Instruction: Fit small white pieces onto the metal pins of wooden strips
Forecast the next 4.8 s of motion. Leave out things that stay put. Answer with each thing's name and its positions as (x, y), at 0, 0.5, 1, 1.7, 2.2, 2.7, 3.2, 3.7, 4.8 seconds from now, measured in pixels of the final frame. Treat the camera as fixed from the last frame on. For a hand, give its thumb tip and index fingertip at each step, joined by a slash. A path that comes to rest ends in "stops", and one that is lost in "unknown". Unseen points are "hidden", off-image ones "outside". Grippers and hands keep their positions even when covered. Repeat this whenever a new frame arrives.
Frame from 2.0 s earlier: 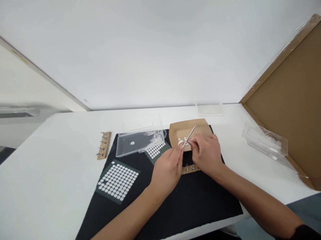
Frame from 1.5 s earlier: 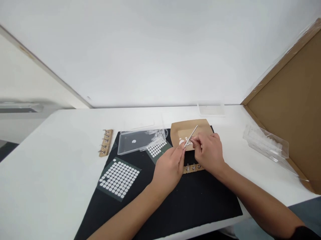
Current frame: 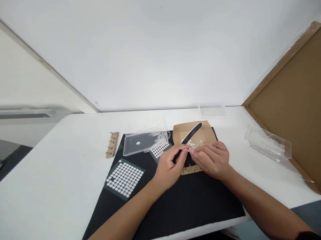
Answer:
black curved nail file: (187, 139) (189, 140) (190, 144) (181, 136) (180, 136) (179, 136) (180, 136) (169, 129) (149, 132)
small translucent nail tip: (189, 149) (193, 152) (193, 153) (203, 164) (202, 165) (202, 165) (202, 165) hidden hidden
left hand: (186, 149)/(191, 149) (191, 153)/(193, 152) (193, 153)/(193, 158) (182, 147)/(185, 152) (178, 151)/(183, 154) (176, 151)/(182, 155) (175, 152)/(182, 156) (168, 146)/(170, 149) (161, 141)/(157, 142)
right hand: (192, 151)/(199, 160) (194, 156)/(201, 163) (192, 155)/(193, 149) (199, 176)/(205, 161) (198, 178)/(205, 163) (198, 176)/(205, 162) (197, 177)/(205, 162) (197, 172)/(206, 167) (199, 157)/(207, 160)

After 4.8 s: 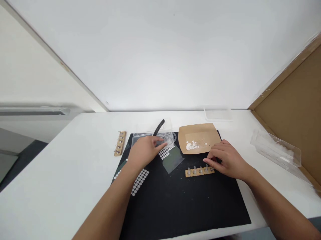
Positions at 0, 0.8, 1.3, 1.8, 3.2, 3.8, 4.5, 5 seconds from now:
black curved nail file: (155, 133) (154, 124) (156, 123) (180, 132) (200, 145) stops
small translucent nail tip: hidden (166, 133) (166, 133) (188, 150) (210, 142) (208, 141) (207, 141) (204, 143)
left hand: (167, 142)/(163, 143) (165, 134)/(164, 136) (165, 134)/(166, 135) (186, 151)/(184, 153) (193, 156)/(198, 146) (195, 156)/(199, 144) stops
right hand: (205, 160)/(213, 163) (204, 160)/(211, 163) (204, 161)/(212, 164) (201, 159)/(199, 152) (213, 143)/(212, 147) (210, 143)/(210, 145) (209, 142)/(210, 147) (206, 143)/(208, 148)

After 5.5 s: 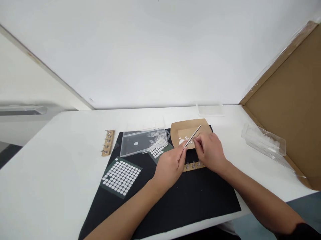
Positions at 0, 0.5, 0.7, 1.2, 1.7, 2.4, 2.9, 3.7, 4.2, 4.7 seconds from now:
small translucent nail tip: (194, 139) (191, 141) (196, 134) (193, 138) (192, 139) (191, 139) (194, 134) (196, 130) (194, 132) (191, 136)
left hand: (186, 149)/(192, 141) (186, 148)/(191, 141) (186, 148)/(190, 141) (186, 147)/(188, 139) (183, 146)/(184, 140) (184, 148)/(190, 141) (184, 147)/(189, 142) stops
right hand: (196, 139)/(199, 145) (194, 140)/(197, 146) (197, 137)/(199, 143) (195, 139)/(196, 144) (194, 140)/(194, 142) (194, 138)/(196, 145) (196, 136)/(198, 143) (198, 132)/(200, 139) (196, 134)/(197, 140) (194, 135)/(196, 142)

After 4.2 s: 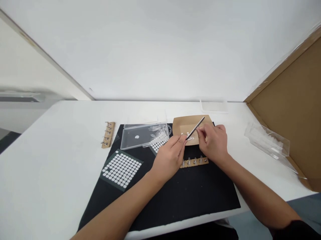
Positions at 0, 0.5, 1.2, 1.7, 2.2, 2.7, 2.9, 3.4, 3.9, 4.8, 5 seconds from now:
black curved nail file: (192, 133) (192, 133) (161, 126) (152, 128) (151, 132) stops
small translucent nail tip: (197, 129) (194, 132) (193, 141) (186, 147) (190, 148) (195, 151) (196, 151) (195, 151) (207, 158) stops
left hand: (185, 144)/(190, 138) (185, 144)/(190, 138) (157, 131)/(156, 129) (174, 135)/(175, 134) (188, 147)/(192, 145) (195, 153)/(196, 146) (194, 154)/(194, 147) (196, 155)/(192, 153) (194, 159)/(196, 156) (193, 189)/(182, 186) (193, 190)/(182, 186)
right hand: (199, 131)/(200, 138) (196, 133)/(198, 139) (195, 140)/(202, 147) (193, 150)/(192, 157) (195, 152)/(196, 159) (196, 155)/(202, 163) (195, 155)/(203, 163) (192, 153)/(197, 149) (204, 170)/(209, 155) (205, 174)/(209, 159) (204, 174)/(208, 159)

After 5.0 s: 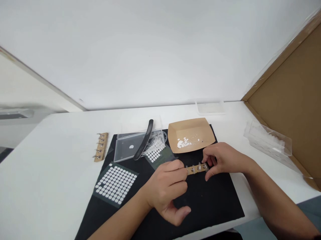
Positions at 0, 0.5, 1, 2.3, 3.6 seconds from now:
left hand: (191, 204)/(179, 201) (193, 207)/(179, 202) (192, 208)/(178, 203) (193, 209)/(181, 198) (190, 174)/(193, 157)
right hand: (204, 182)/(207, 165) (204, 181)/(207, 165) (203, 181)/(207, 165) (206, 169)/(212, 169) (206, 175)/(205, 168)

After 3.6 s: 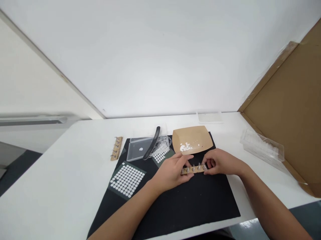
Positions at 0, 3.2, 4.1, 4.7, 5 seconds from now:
left hand: (190, 174)/(193, 158) (183, 171)/(188, 176) (151, 145)/(154, 145) (121, 142)/(106, 150) (125, 149)/(111, 154)
right hand: (205, 175)/(204, 169) (245, 155)/(248, 147) (189, 169)/(184, 168) stops

